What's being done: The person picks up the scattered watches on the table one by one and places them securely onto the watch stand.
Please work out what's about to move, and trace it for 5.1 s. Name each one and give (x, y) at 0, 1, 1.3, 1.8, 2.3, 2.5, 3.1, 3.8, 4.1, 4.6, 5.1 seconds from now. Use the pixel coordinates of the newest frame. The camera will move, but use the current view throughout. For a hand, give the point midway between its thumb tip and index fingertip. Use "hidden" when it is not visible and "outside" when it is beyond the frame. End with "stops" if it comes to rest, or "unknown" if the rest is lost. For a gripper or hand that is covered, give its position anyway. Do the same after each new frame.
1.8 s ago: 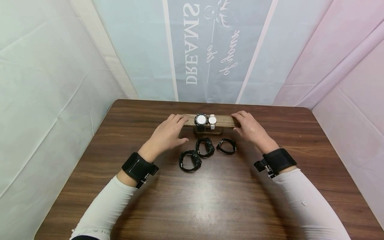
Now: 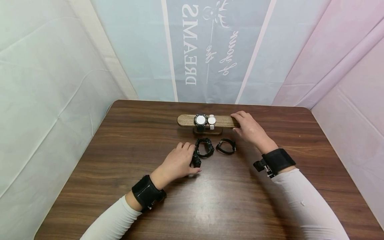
black digital sports watch: (194, 160) (194, 158) (194, 156) (194, 150) (196, 147) (197, 146) (198, 146) (200, 143) (202, 142) (202, 143) (204, 144)
left hand: (200, 160) (197, 160) (198, 158) (199, 151) (199, 148) (199, 148) (201, 147) (204, 144) stops

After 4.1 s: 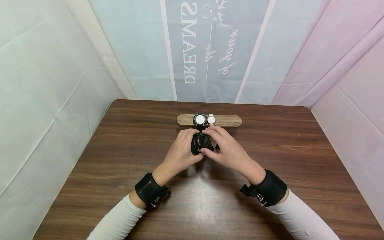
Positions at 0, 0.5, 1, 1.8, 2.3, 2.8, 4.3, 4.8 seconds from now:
black digital sports watch: (201, 142) (202, 143) (204, 144) (217, 139) (224, 134) (232, 132) (250, 129) (253, 127)
left hand: (203, 143) (203, 143) (204, 145) (194, 134) (188, 123) stops
right hand: (205, 142) (203, 143) (203, 145) (217, 137) (226, 131) (233, 129) (253, 125) (256, 123)

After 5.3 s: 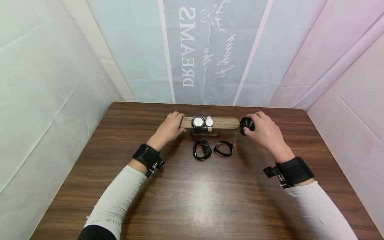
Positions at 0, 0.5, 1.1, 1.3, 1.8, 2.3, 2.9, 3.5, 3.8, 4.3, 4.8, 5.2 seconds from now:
black digital sports watch: (247, 126) (241, 124) (236, 123) (235, 123) (233, 123) (230, 123) (225, 123) (221, 123) stops
right hand: (250, 123) (243, 121) (237, 121) (236, 121) (234, 121) (232, 121) (226, 122) (221, 123) stops

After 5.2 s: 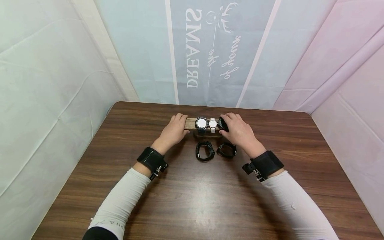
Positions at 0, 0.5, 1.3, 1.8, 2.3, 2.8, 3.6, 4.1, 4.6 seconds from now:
right hand: (224, 124) (227, 124) (222, 133) (216, 140) (213, 145) (209, 147) (210, 146) (206, 150) (204, 149)

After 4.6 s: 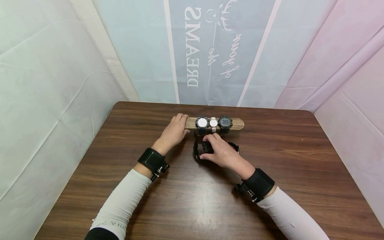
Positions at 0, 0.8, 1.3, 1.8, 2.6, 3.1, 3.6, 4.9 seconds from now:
chunky black watch with dark dial: (203, 149) (202, 139) (203, 136) (201, 135) (198, 136) (191, 136) (180, 134) (179, 122)
left hand: (191, 123) (190, 121) (191, 125) (202, 138) (201, 137) (196, 137) (184, 135) (183, 124)
right hand: (204, 150) (202, 142) (203, 139) (202, 138) (201, 137) (212, 132) (234, 126) (241, 125)

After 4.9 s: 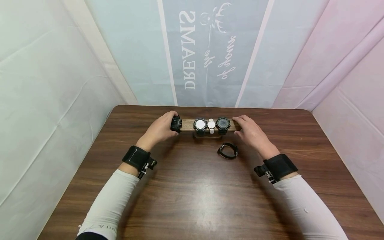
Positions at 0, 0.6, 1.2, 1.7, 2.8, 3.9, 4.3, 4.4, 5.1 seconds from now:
chunky black watch with dark dial: (176, 124) (180, 124) (185, 125) stops
left hand: (180, 125) (184, 125) (189, 126) (191, 126) (192, 126) (193, 126) (209, 136) (213, 140) (224, 149)

